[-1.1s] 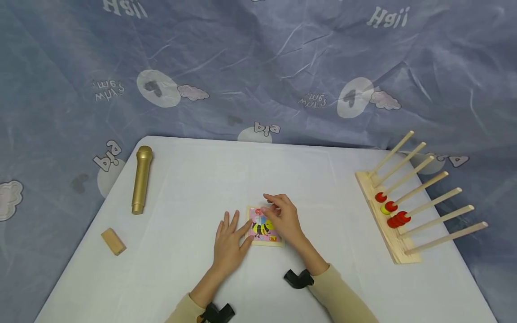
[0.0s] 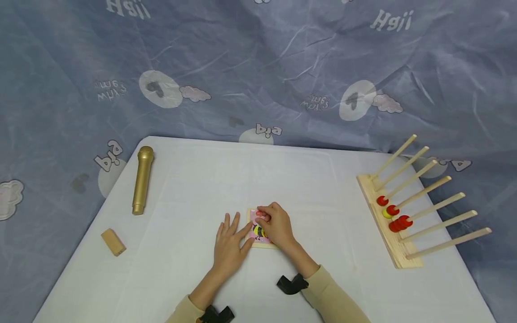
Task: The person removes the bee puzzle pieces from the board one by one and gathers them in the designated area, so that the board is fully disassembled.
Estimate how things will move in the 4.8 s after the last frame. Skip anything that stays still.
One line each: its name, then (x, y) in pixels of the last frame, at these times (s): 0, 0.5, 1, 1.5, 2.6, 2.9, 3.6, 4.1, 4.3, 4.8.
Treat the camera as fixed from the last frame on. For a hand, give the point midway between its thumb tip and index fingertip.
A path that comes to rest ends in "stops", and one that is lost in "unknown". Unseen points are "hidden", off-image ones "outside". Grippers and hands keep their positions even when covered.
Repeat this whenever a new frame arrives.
pink corner puzzle piece with red patch: (255, 216) (256, 215) (255, 215) (256, 214) (300, 203) stops
right hand: (263, 215) (262, 215) (262, 215) (263, 214) (308, 201) (308, 202) (274, 209) (273, 213) stops

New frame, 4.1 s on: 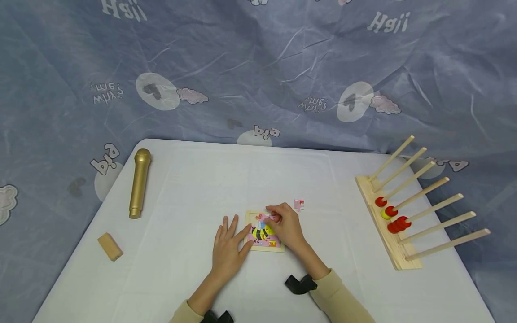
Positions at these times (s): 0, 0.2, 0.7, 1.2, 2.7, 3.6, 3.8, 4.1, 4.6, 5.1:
pink edge puzzle piece with red patch: (264, 218) (264, 218) (264, 218) (264, 217) (311, 203) stops
right hand: (272, 215) (271, 216) (271, 217) (270, 218) (322, 199) (317, 200) (306, 202) (283, 213) (282, 217) (281, 220)

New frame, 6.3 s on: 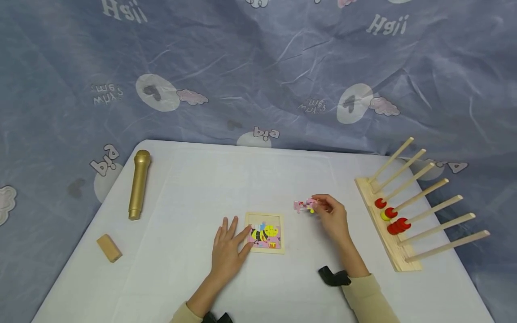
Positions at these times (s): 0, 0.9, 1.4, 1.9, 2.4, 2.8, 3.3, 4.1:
pink corner puzzle piece with bee antennae: (313, 205) (324, 208) stops
right hand: (318, 201) (334, 206) (336, 202) (287, 212) (261, 225) stops

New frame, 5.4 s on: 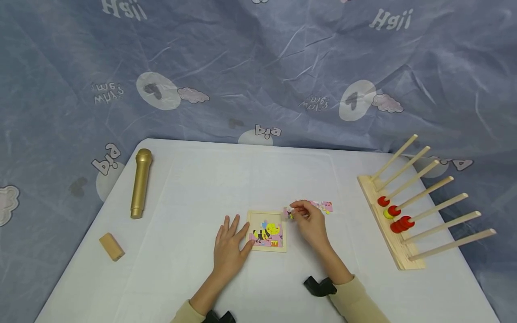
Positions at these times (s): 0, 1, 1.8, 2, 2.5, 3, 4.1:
pink puzzle piece with bee tail: (288, 214) (300, 215) stops
right hand: (297, 210) (311, 215) (279, 224) (274, 227) stops

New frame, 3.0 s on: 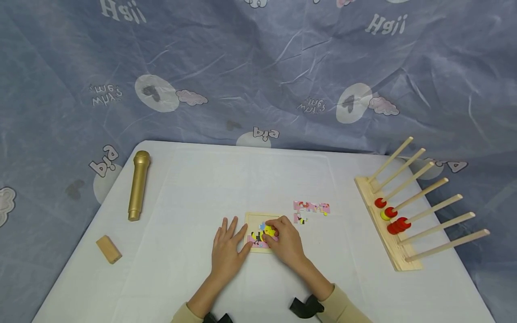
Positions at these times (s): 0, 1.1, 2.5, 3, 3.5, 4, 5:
puzzle piece with blue wing and stripes: (264, 230) (264, 229) (306, 214) (312, 218) stops
right hand: (270, 231) (270, 231) (314, 214) (322, 217) (312, 216) (281, 228) (281, 231)

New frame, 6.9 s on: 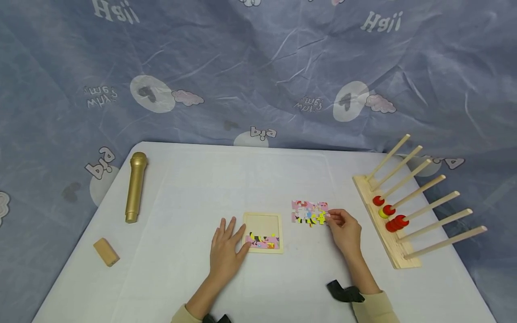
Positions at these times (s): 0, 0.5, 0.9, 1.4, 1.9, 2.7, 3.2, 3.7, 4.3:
pink corner puzzle piece with bee stripes: (252, 241) (252, 241) (252, 241) (252, 241) (251, 240) (251, 241) (251, 240) (251, 240) (297, 226)
right hand: (334, 215) (335, 214) (293, 222) (260, 236) (259, 240) (259, 241) (260, 241) (260, 239) (306, 223)

